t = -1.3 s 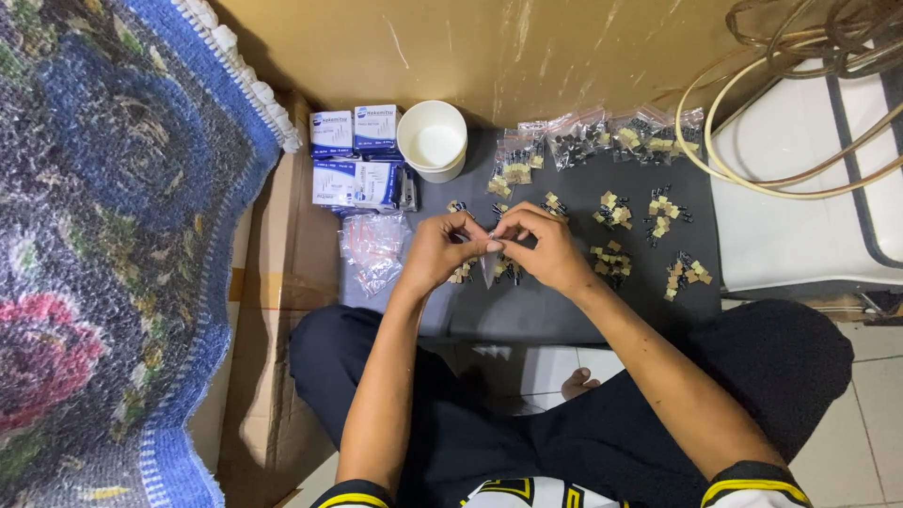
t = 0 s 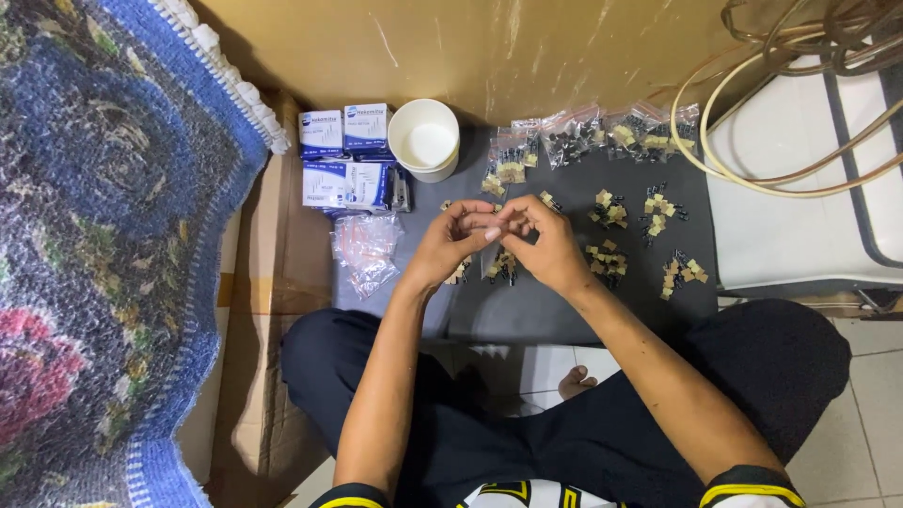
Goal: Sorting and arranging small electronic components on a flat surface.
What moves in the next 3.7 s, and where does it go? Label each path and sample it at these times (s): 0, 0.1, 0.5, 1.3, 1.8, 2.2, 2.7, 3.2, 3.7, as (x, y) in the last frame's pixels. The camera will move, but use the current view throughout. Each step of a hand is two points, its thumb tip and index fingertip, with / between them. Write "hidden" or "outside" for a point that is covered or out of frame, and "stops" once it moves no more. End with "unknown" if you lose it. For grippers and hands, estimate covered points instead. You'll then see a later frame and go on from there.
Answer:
small clear zip bag: (491, 246) (488, 243) (480, 231) (475, 242) (457, 220) (438, 214) (456, 213) (512, 237) (511, 243)
small tan and black electronic component: hidden hidden hidden hidden hidden hidden hidden (534, 233) (516, 242)
left hand: (500, 235)/(493, 207) (500, 233)/(494, 206) (501, 232)/(496, 206) (491, 248)/(488, 224) (474, 225)/(463, 202) (462, 222)/(439, 186) (478, 224)/(457, 190) (532, 258)/(521, 221) (530, 251)/(537, 231)
right hand: (499, 238)/(500, 221) (500, 234)/(503, 218) (494, 241)/(497, 206) (499, 236)/(494, 214) (492, 215)/(507, 173) (462, 253)/(465, 247) (472, 246)/(474, 239) (549, 233)/(542, 230) (538, 240)/(530, 232)

